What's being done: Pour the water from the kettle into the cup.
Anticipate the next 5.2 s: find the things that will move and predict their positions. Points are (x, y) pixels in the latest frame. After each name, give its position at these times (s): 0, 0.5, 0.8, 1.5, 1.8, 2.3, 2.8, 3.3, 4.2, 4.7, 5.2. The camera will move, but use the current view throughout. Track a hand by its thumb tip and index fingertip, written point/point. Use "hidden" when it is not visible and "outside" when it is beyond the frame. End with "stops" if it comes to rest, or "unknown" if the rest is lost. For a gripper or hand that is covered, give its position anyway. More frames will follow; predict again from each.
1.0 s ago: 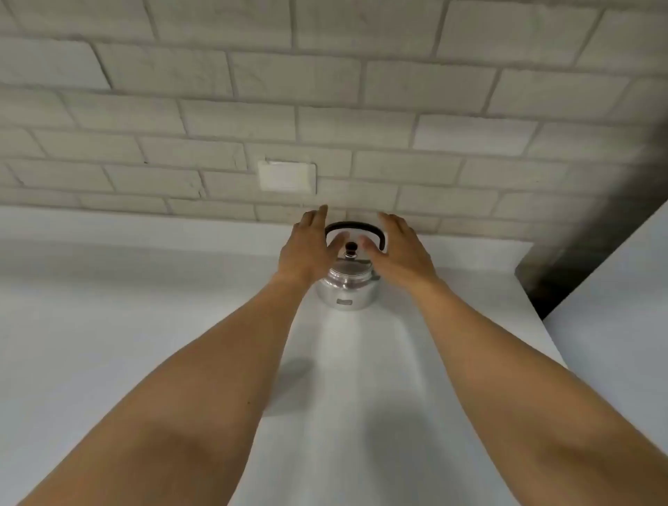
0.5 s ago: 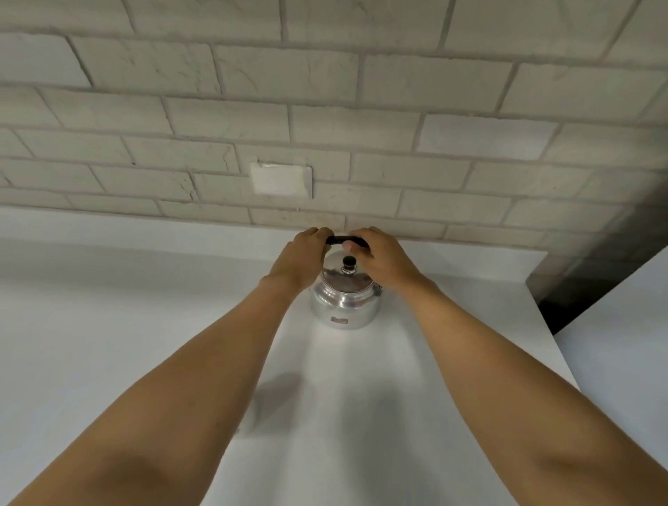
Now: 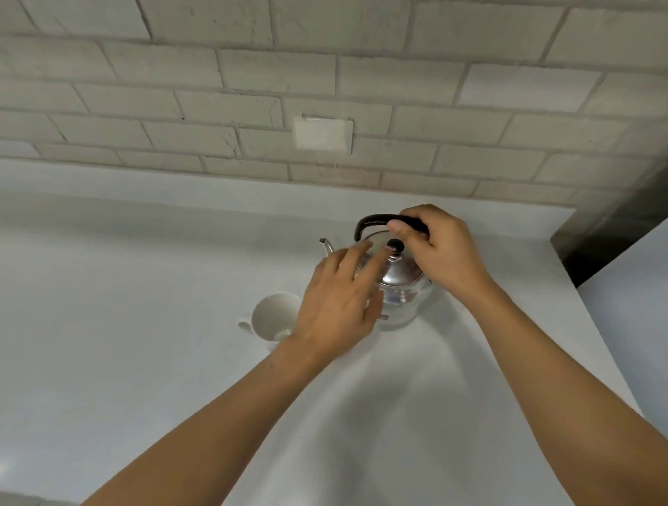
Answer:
silver metal kettle with black handle: (390, 278) (384, 335) (376, 337) (372, 316) (376, 314) (377, 307) (373, 306) (369, 308) (368, 305) (363, 312) (374, 327)
left hand: (374, 294)/(377, 253) (398, 345)/(368, 286) (395, 342)/(360, 286) (380, 311)/(355, 268) (383, 308)/(359, 267) (379, 302)/(356, 262) (369, 298)/(349, 259) (360, 299)/(345, 262) (358, 297)/(343, 259) (356, 302)/(338, 266) (361, 324)/(360, 296)
right hand: (393, 221)/(395, 223) (375, 273)/(378, 269) (352, 271)/(353, 256) (283, 262)/(284, 246) (279, 259)/(278, 246) (272, 254)/(282, 246) (261, 252)/(277, 241) (255, 258)/(272, 247) (255, 255)/(267, 243) (255, 260)/(275, 251) (339, 256)/(338, 238)

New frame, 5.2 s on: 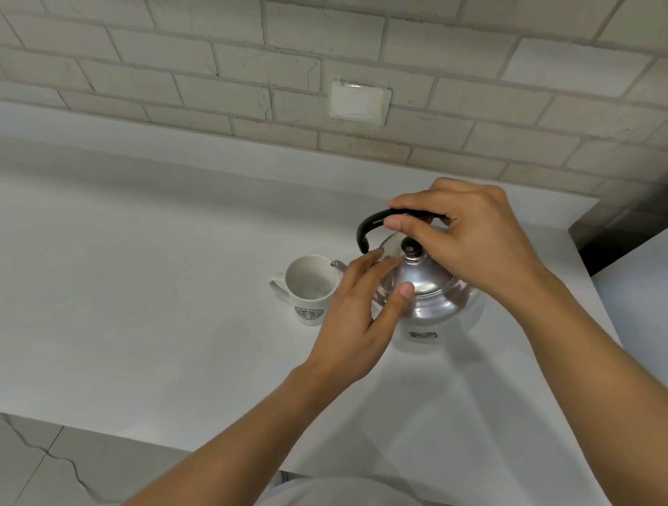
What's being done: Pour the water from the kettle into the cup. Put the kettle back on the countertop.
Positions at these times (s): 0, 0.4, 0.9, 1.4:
silver metal kettle with black handle: (421, 284) (432, 285) (411, 228) (396, 202)
left hand: (405, 282)/(401, 258) (391, 234)/(397, 212) (374, 185)/(380, 183) (369, 168)/(373, 168)
right hand: (392, 214)/(389, 198) (450, 218)/(452, 199) (455, 191)/(459, 179) (432, 188)/(432, 181)

